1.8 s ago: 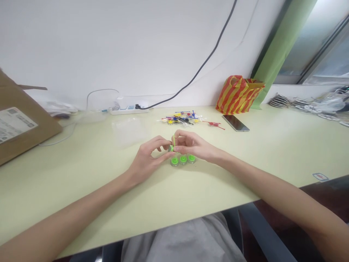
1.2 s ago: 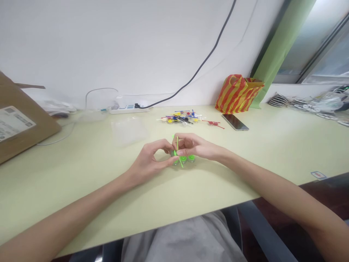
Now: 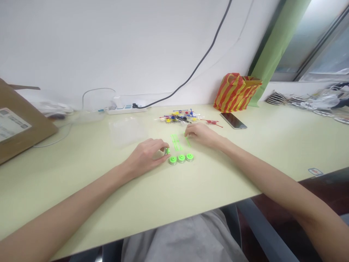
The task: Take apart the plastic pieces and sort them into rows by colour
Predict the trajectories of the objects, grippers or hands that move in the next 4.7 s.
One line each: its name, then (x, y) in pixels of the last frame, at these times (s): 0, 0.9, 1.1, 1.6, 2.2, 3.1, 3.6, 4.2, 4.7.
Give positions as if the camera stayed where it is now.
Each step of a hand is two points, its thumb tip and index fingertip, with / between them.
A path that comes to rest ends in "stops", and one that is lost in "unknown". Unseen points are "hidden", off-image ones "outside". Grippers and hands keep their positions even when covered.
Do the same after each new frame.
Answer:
green plastic wheel: (168, 151) (169, 152) (169, 153) (169, 153) (169, 153) (168, 148) (173, 141) (200, 146) hidden
green plastic stick: (188, 142) (182, 143) (182, 143) (182, 142) (182, 142) hidden hidden (181, 140) (181, 140)
left hand: (168, 153)/(168, 151) (170, 154)/(169, 153) (170, 155)/(169, 153) (170, 155)/(170, 153) (170, 156)/(169, 153) (172, 153)/(167, 145) (176, 156)/(171, 138) (176, 161)/(179, 152) (176, 161)/(179, 158)
right hand: (193, 135)/(186, 139) (182, 139)/(181, 141) (182, 139)/(180, 141) (182, 139)/(181, 140) (182, 139)/(180, 141) (170, 147)/(169, 148) (176, 142)/(176, 142) (202, 147)/(202, 148) (193, 163)/(193, 153)

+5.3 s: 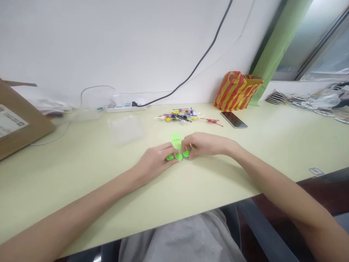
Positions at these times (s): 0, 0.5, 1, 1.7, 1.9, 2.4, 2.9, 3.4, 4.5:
left hand: (178, 159)/(179, 158) (176, 157)/(177, 155) (171, 146)/(173, 143) (163, 137)/(167, 136) stops
right hand: (190, 159)/(187, 155) (188, 158)/(185, 153) (180, 137)/(178, 136) (173, 140)/(172, 141) (171, 139)/(171, 140) (169, 136)/(169, 137) (169, 136)/(169, 137) (168, 135)/(168, 135) (168, 133)/(169, 134)

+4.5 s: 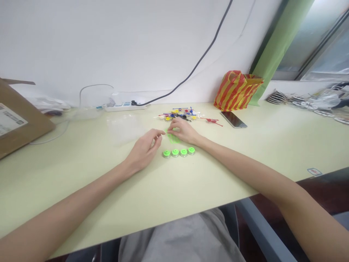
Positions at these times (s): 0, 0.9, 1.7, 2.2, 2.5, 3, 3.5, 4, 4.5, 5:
white plastic wheel: hidden hidden hidden (182, 121) (182, 121) (186, 121) (163, 129) (177, 121) (173, 127) (160, 136)
white plastic stick: hidden hidden hidden hidden hidden hidden (165, 130) (176, 118) (174, 126) (157, 133)
left hand: (162, 137)/(166, 136) (168, 145)/(170, 135) (169, 144)/(171, 136) (169, 145)/(172, 135) (167, 144)/(169, 131) (168, 148)/(174, 131) (165, 140)/(165, 133) (170, 155)/(170, 151) (172, 157)/(174, 145) (165, 139)/(166, 140)
right hand: (168, 132)/(168, 134) (170, 133)/(172, 135) (175, 126)/(175, 128) (193, 113)/(191, 111) (189, 116)/(189, 118) (186, 122)/(185, 124) (171, 127)/(171, 133) (183, 123)/(184, 127) (179, 127)/(180, 130) (165, 138)/(163, 136)

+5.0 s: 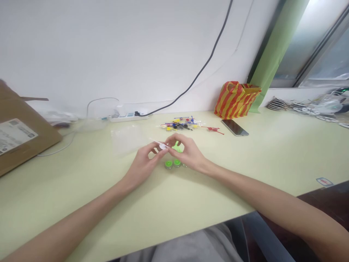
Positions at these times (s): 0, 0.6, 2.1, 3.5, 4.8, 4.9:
white plastic wheel: (162, 146) (159, 147) (164, 154) (165, 155) (166, 155) (170, 149)
white plastic stick: (160, 143) (161, 148) (188, 140) (183, 145) hidden hidden
left hand: (167, 149)/(168, 149) (167, 157)/(166, 161) (166, 156)/(166, 157) (166, 157)/(166, 156) (171, 160)/(166, 158) (170, 159)/(167, 155)
right hand: (167, 148)/(166, 146) (165, 154)/(169, 157) (193, 135)/(188, 136) (181, 142)/(182, 144) (165, 155)/(170, 154) (172, 148)/(176, 148)

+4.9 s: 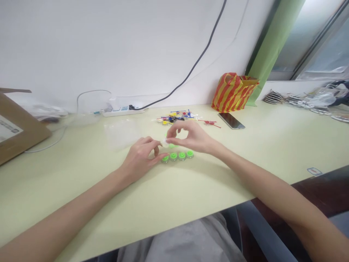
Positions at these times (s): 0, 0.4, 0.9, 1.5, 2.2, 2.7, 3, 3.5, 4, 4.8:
white plastic wheel: (165, 143) (195, 146) (198, 151) stops
white plastic wheel: hidden hidden hidden (198, 118) (169, 122) (161, 139) (160, 137) (163, 143) (163, 146) (160, 145)
white plastic stick: hidden hidden hidden hidden (169, 120) (163, 138) (161, 136) (165, 142) (168, 150) (183, 133)
left hand: (166, 153)/(163, 150) (163, 150)/(167, 146) (162, 150)/(167, 147) (161, 150)/(167, 147) (161, 144)/(165, 133) (163, 143)/(166, 142) (161, 140)/(162, 141) (166, 148)/(165, 142) (168, 149)/(167, 149) (162, 146)/(160, 144)
right hand: (168, 142)/(172, 142) (197, 149)/(199, 147) (198, 153)/(201, 151) (202, 118)/(199, 114) (175, 121)/(176, 125) (172, 138)/(164, 139) (172, 143)/(159, 145) (163, 143)/(165, 141) (164, 148)/(169, 146) (184, 130)/(185, 132)

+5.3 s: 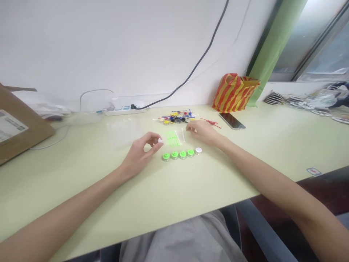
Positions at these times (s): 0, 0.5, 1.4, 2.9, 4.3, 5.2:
white plastic wheel: (160, 141) (157, 137) (158, 138) (200, 136) (204, 148) (203, 148)
left hand: (162, 142)/(160, 141) (160, 137)/(158, 139) (161, 139)/(160, 140) (163, 152)/(170, 140) (163, 152)/(171, 146) (161, 152)/(170, 146)
right hand: (192, 131)/(188, 134) (185, 134)/(184, 135) (181, 136)/(181, 137) (200, 138)/(200, 139) (203, 151)/(205, 149) (204, 122)/(199, 117)

